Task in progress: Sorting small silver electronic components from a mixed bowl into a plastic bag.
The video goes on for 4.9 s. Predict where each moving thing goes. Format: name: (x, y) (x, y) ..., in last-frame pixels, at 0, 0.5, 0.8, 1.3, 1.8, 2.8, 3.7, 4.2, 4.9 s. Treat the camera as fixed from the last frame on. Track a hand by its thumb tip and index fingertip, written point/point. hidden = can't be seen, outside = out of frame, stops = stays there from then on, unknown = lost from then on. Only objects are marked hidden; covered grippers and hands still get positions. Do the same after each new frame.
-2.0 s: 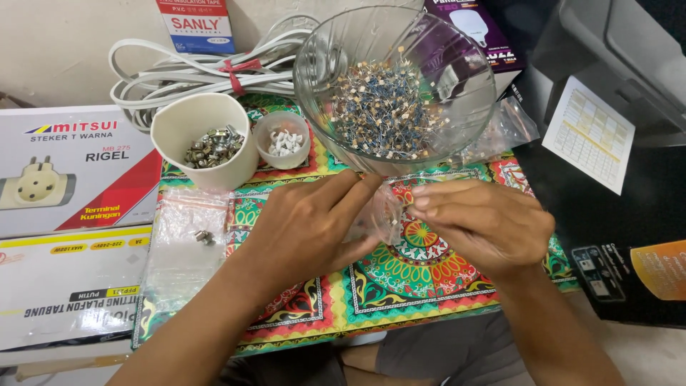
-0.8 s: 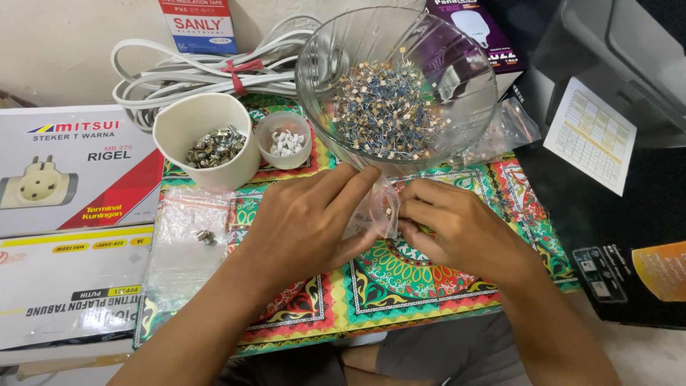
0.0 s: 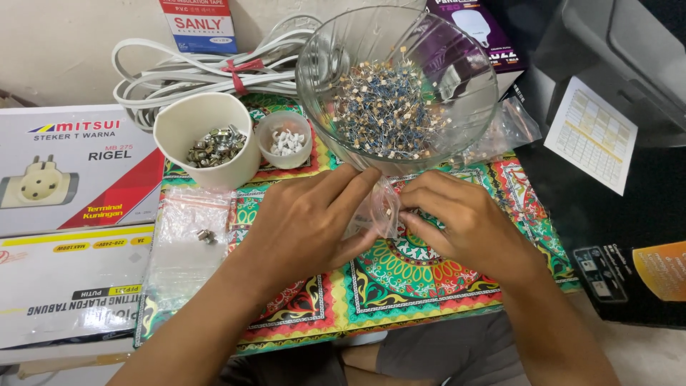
left hand: (386, 218)/(375, 172) (386, 216)/(376, 173) (387, 219)/(377, 173) (388, 225)/(384, 177) (390, 226)/(386, 183) (395, 237)/(377, 181) (394, 234)/(374, 173) (390, 224)/(364, 164) (398, 244)/(377, 184)
right hand: (400, 214)/(400, 207) (400, 211)/(398, 193) (420, 202)/(423, 193) (430, 208)/(441, 206) (400, 223)/(402, 214) (414, 202)/(403, 201) (404, 209)/(399, 201) (432, 183)/(422, 181) (404, 221)/(409, 207)

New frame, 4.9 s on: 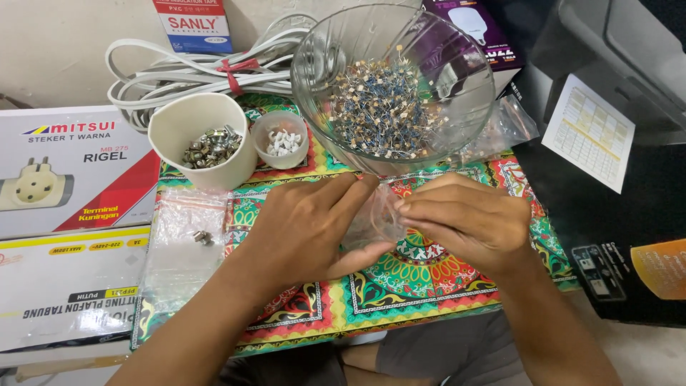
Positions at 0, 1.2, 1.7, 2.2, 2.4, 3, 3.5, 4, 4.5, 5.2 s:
small clear zip bag of components: (375, 219) (366, 205) (368, 209) (380, 235) (379, 227) (374, 219) (389, 201) (511, 133) (533, 109) (468, 143)
left hand: (394, 244)/(373, 183) (387, 226)/(361, 166) (386, 230)/(362, 173) (397, 260)/(386, 198) (397, 250)/(381, 188) (397, 239)/(376, 184) (380, 213)/(385, 171) (388, 217)/(390, 162) (385, 225)/(376, 203) (382, 220)/(364, 215)
right hand: (400, 221)/(405, 207) (393, 221)/(402, 220) (447, 213)/(451, 214) (406, 221)/(402, 215) (415, 215)/(405, 205) (397, 246)/(393, 220) (426, 197)/(407, 191) (561, 159)/(537, 163) (533, 143)/(528, 120) (514, 113)/(511, 104)

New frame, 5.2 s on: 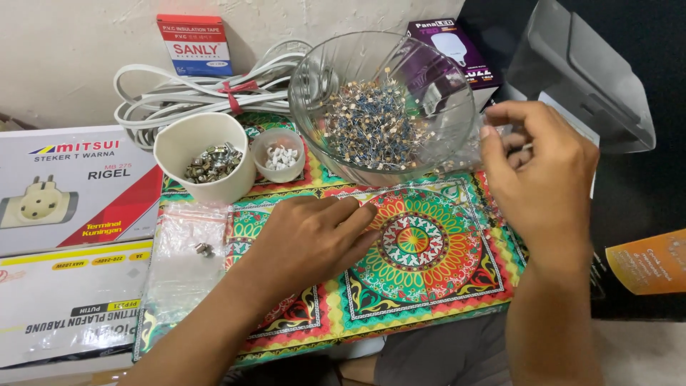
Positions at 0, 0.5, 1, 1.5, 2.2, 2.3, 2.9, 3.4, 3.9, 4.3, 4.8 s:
tangled bunch of wire-legged components: hidden hidden hidden (399, 62) (391, 88) (391, 88) (395, 86) (404, 65) (479, 22) (529, 150) (502, 208)
left hand: (377, 227)/(361, 222) (372, 199)/(354, 174) (418, 167)/(396, 120) (418, 163)/(382, 133) (413, 160)/(389, 94) (414, 161)/(400, 116) (415, 160)/(383, 131) (417, 160)/(381, 132) (415, 158)/(383, 122) (412, 157)/(380, 100) (410, 156)/(393, 93)
right hand: (492, 126)/(489, 119) (385, 135)/(377, 91) (389, 103)/(390, 97) (420, 51)/(421, 53) (399, 96)/(389, 82) (393, 94)/(387, 89) (402, 76)/(397, 73) (424, 41)/(417, 45) (473, 10)/(478, 17) (508, 153)/(510, 149) (520, 210)/(502, 191)

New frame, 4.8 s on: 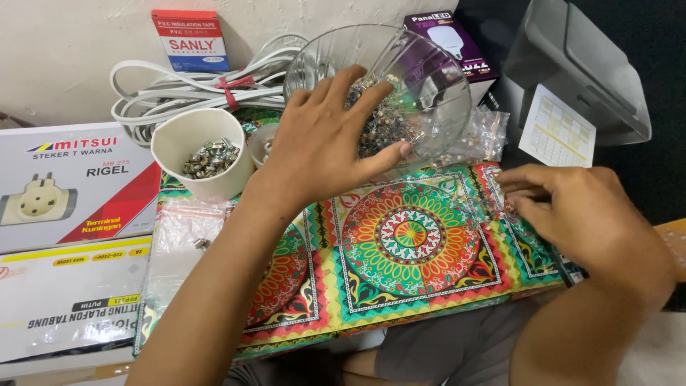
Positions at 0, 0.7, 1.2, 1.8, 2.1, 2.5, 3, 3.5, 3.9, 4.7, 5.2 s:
tangled bunch of wire-legged components: (499, 200) (486, 206) (486, 202) (487, 197) (487, 194) (486, 203) (491, 194) stops
left hand: (406, 149)/(389, 86) (406, 146)/(391, 83) (405, 147)/(391, 84) (399, 137)/(404, 82) (405, 235)/(395, 232) (387, 236)/(370, 230) (369, 235)/(361, 226) (385, 249)/(371, 243) (372, 254)/(360, 243) (366, 259)/(358, 248) (382, 252)/(361, 231)
right hand: (517, 202)/(500, 184) (508, 213)/(484, 191) (447, 220)/(471, 172) (490, 195)/(484, 186) (495, 194)/(485, 182) (491, 190)/(490, 182) (403, 233)/(394, 216) (468, 207)/(456, 188) (471, 200)/(462, 187) (420, 222)/(412, 221) (419, 226)/(426, 233)

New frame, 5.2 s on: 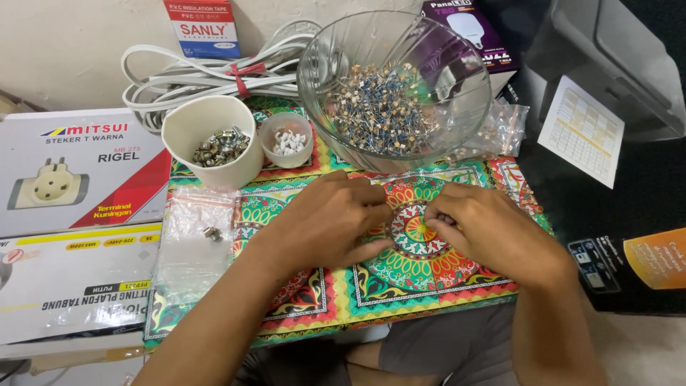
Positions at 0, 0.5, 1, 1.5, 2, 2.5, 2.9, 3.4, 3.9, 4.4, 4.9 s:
left hand: (394, 247)/(372, 225) (398, 229)/(392, 224) (382, 222)/(382, 226) (386, 234)/(385, 234) (387, 263)/(395, 232) (396, 254)/(376, 235) (397, 252)/(373, 236) (397, 243)/(375, 226) (396, 220)/(381, 209) (384, 214)/(367, 226) (389, 254)/(380, 233)
right hand: (431, 222)/(439, 228) (414, 223)/(425, 221) (412, 226)/(421, 226) (410, 232)/(410, 231) (485, 192)/(477, 182) (483, 203)/(469, 194) (502, 192)/(488, 180) (482, 181)/(478, 180) (409, 203)/(409, 199) (419, 211)/(414, 210) (419, 229)/(409, 222)

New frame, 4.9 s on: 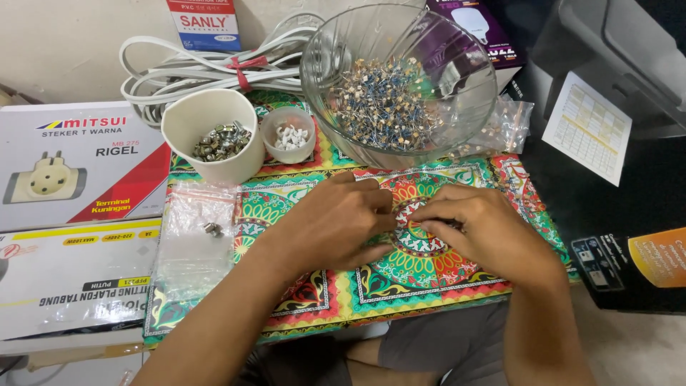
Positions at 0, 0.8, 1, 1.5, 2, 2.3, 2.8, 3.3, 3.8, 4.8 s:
tangled bunch of wire-legged components: (516, 189) (516, 189) (516, 189) (516, 189) (514, 194) (521, 190) (537, 171) (543, 172) (548, 179) (520, 191)
left hand: (392, 252)/(384, 230) (388, 232)/(380, 220) (381, 233)/(384, 215) (389, 258)/(394, 236) (395, 247)/(386, 232) (397, 247)/(384, 230) (398, 246)/(382, 233) (396, 243)/(385, 229) (399, 244)/(383, 230) (401, 237)/(388, 225)
right hand: (423, 227)/(412, 219) (435, 216)/(433, 213) (407, 222)/(413, 223) (490, 203)/(475, 173) (501, 195)/(487, 186) (509, 183)/(497, 178) (543, 152)/(525, 145) (553, 144)/(553, 143) (556, 139)/(554, 138) (526, 160)/(508, 157)

